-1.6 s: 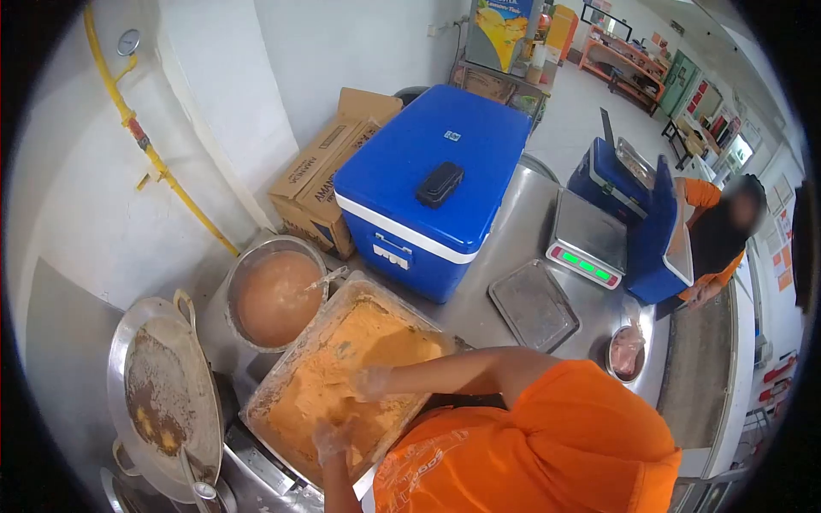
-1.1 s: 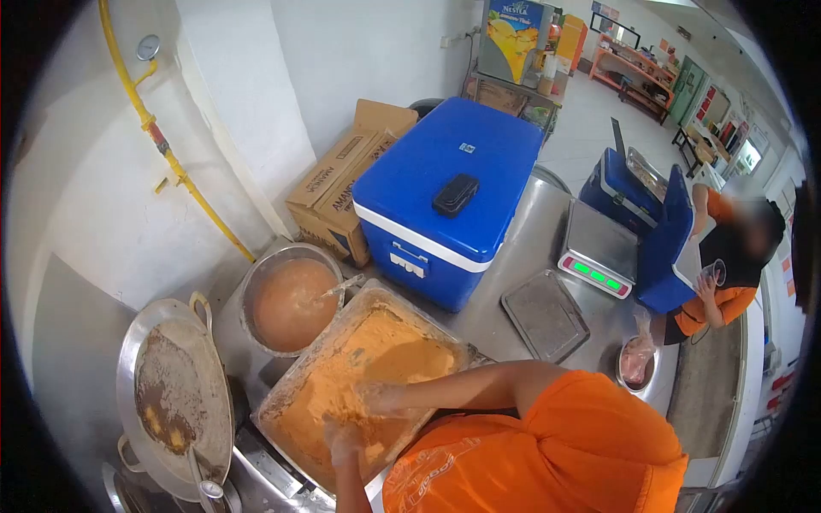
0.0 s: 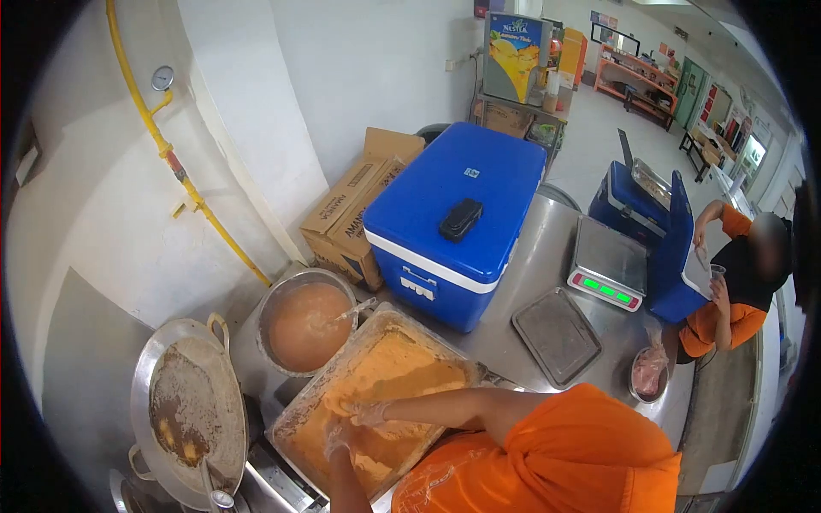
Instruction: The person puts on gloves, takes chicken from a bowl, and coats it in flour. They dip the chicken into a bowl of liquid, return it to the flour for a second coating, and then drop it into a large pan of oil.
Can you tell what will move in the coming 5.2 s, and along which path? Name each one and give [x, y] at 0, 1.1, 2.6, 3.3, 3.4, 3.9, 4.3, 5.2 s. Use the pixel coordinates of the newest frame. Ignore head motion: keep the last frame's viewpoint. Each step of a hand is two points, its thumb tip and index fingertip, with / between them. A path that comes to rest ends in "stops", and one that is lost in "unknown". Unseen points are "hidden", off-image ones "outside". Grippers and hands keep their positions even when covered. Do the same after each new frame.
chicken piece: [344, 413] [363, 424] hidden [356, 422] [356, 423] [358, 425] [359, 427] [348, 427]
left hand: [351, 420]/[341, 418] [379, 428]/[372, 427] [374, 439]/[368, 441] [367, 431]/[360, 434] [370, 432]/[363, 436] [349, 436]/[349, 438] [364, 439]/[361, 440] [368, 427]/[357, 426]
right hand: [347, 420]/[339, 405] [374, 426]/[370, 421] [382, 432]/[381, 431] [364, 423]/[359, 414] [371, 431]/[367, 425] [359, 418]/[354, 412] [372, 428]/[370, 423] [365, 422]/[363, 419]

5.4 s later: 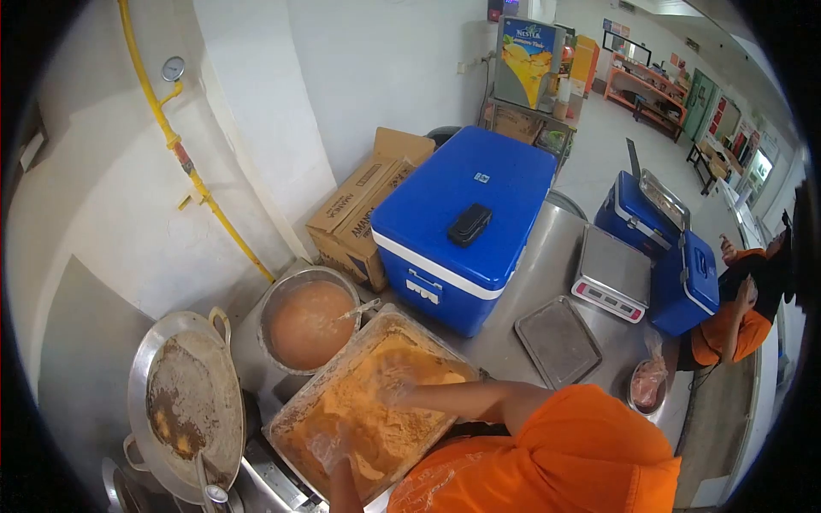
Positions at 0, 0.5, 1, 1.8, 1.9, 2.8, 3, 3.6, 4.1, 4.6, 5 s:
chicken piece: hidden hidden hidden [348, 413] [361, 423] [361, 422] [364, 418] [371, 424] [366, 415] [320, 373] [289, 335]
left hand: [343, 422]/[320, 427] [361, 437]/[351, 434] [366, 437]/[358, 437] [347, 412]/[336, 414] [353, 428]/[347, 429] [369, 434]/[358, 419] [372, 432]/[361, 416] [375, 438]/[379, 421] [335, 469]/[326, 457] [338, 478]/[326, 470] [340, 476]/[326, 469]
right hand: [380, 396]/[378, 389] [371, 424]/[365, 422] [366, 434]/[360, 426] [360, 420]/[351, 402] [375, 420]/[359, 408] [373, 408]/[359, 390] [370, 408]/[356, 392] [372, 414]/[364, 404] [380, 404]/[377, 397] [326, 358]/[320, 354] [292, 326]/[294, 329]

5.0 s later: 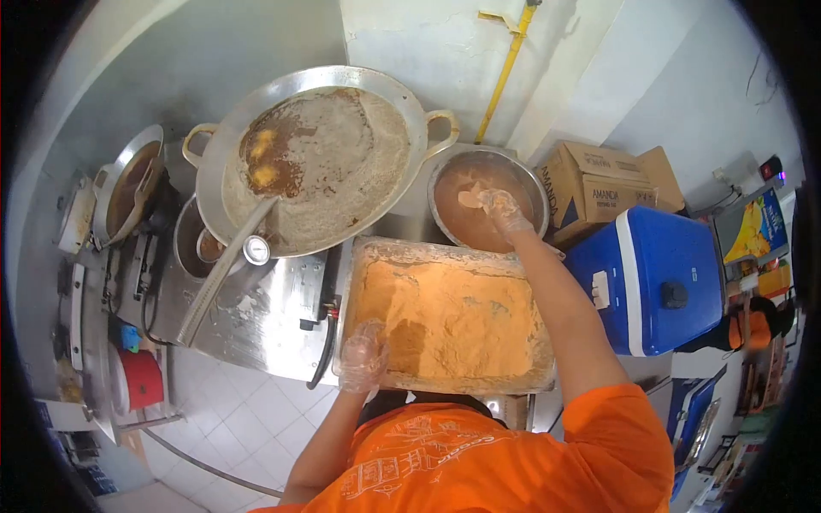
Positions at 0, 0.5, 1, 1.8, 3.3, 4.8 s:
chicken piece: [472, 198] [476, 199] [481, 200] [478, 212] [478, 211] [450, 316]
metal wire strainer: [517, 228] [514, 225] [497, 219] [500, 226] [501, 237] [496, 238]
left hand: [381, 343]/[379, 326] [381, 339]/[384, 331] [388, 346]/[386, 335] [385, 345]/[383, 333] [385, 345]/[383, 333] [424, 363]/[429, 350]
right hand: [485, 195]/[480, 197] [520, 235]/[519, 234] [526, 247]/[524, 246] [511, 241]/[513, 241] [522, 269]/[524, 263] [469, 361]/[463, 342]

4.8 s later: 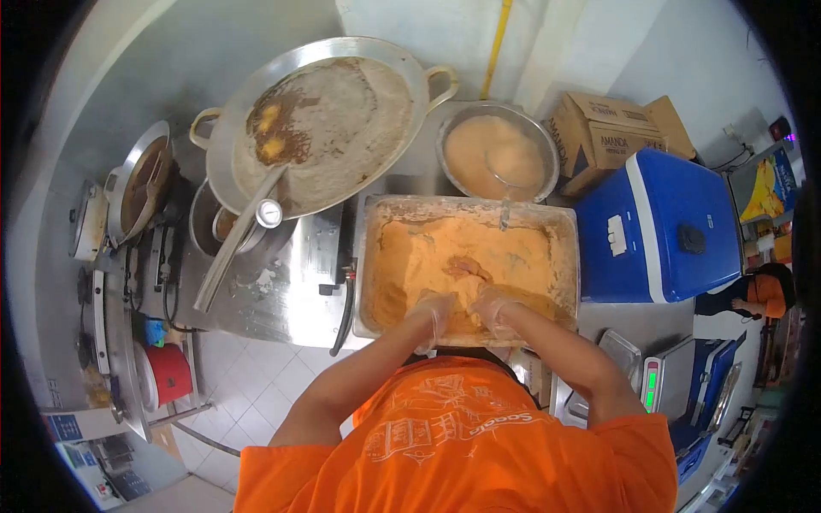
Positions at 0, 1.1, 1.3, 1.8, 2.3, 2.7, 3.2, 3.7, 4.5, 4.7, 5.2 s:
chicken piece: [467, 267] [467, 277] hidden hidden hidden hidden hidden [448, 274] [447, 262] stops
left hand: [444, 319]/[449, 307] [451, 276]/[448, 278] [455, 269]/[444, 260] [459, 299]/[445, 289] [435, 256]/[421, 250] [433, 274]/[431, 270] [438, 275]/[434, 273] [439, 278]/[439, 278] [439, 283]/[434, 276] [439, 272]/[436, 265] [435, 271]/[430, 275]
right hand: [488, 312]/[482, 294] [469, 294]/[477, 273] [483, 281]/[497, 255] [476, 312]/[471, 306] [489, 269]/[488, 254] [462, 285]/[461, 275] [452, 283]/[452, 278] [457, 289]/[453, 277] [462, 297]/[457, 289] [449, 268]/[448, 265] [460, 276]/[457, 267]

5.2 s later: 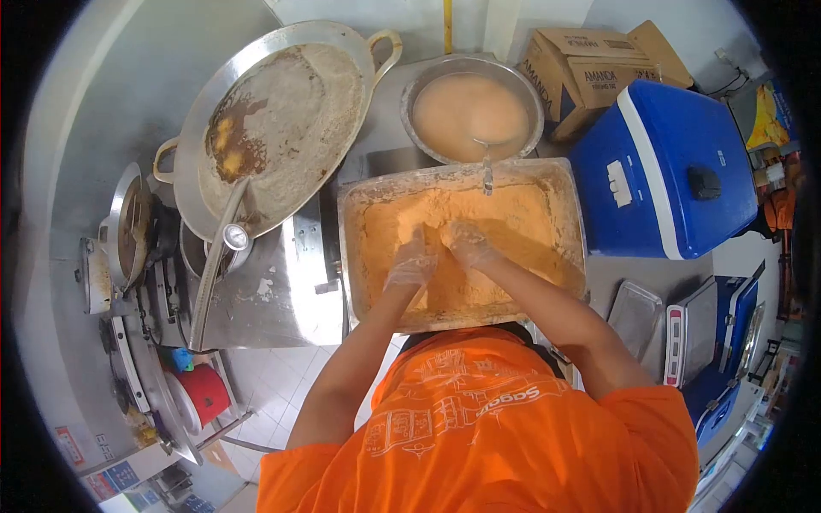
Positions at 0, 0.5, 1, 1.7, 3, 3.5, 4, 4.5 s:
left hand: [428, 248]/[424, 253] [437, 251]/[432, 247] [422, 237]/[413, 228] [442, 256]/[435, 250] [440, 248]/[437, 241] [436, 241]/[428, 241] [424, 235]/[425, 241] [439, 258]/[437, 252]
right hand: [456, 247]/[452, 238] [453, 251]/[450, 243] [453, 217]/[453, 208] [449, 256]/[447, 253] [445, 238]/[445, 238] [450, 248]/[451, 240] [448, 248]/[448, 238] [447, 252]/[447, 245]

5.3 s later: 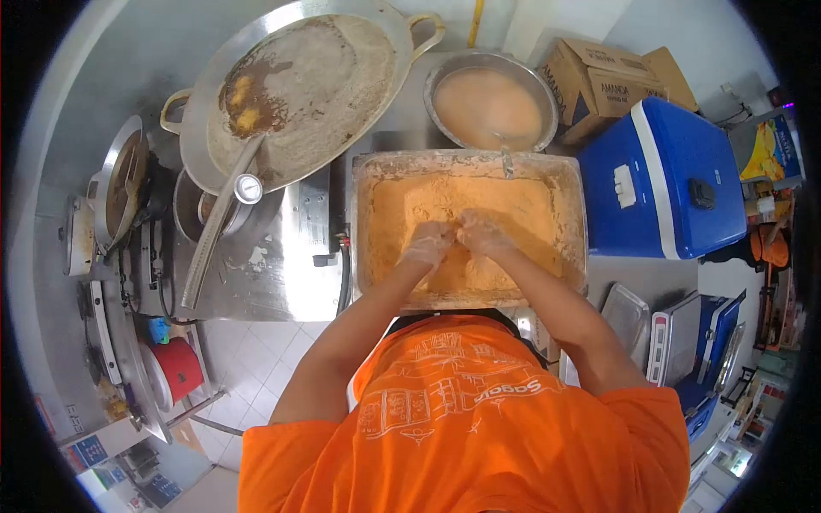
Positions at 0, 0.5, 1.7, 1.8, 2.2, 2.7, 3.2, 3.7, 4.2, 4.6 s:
chicken piece: [454, 228] [454, 225] [449, 225] [447, 225] [420, 232] [434, 227] [445, 217] [450, 239] [449, 230] [444, 231]
left hand: [450, 234]/[448, 229] [408, 267]/[397, 248] [405, 277]/[396, 261] [404, 278]/[395, 263] [404, 277]/[396, 262] [426, 248]/[429, 243] [434, 223]/[434, 221] [442, 247]/[438, 244] [453, 239]/[448, 239] [443, 237]/[440, 237]
right hand: [461, 231]/[459, 219] [455, 239]/[464, 211] [462, 231]/[458, 218] [466, 230]/[462, 216] [428, 235]/[428, 219] [449, 235]/[445, 233] [461, 219]/[461, 211] [455, 248]/[460, 239] [454, 245]/[454, 235] [457, 242]/[462, 237]

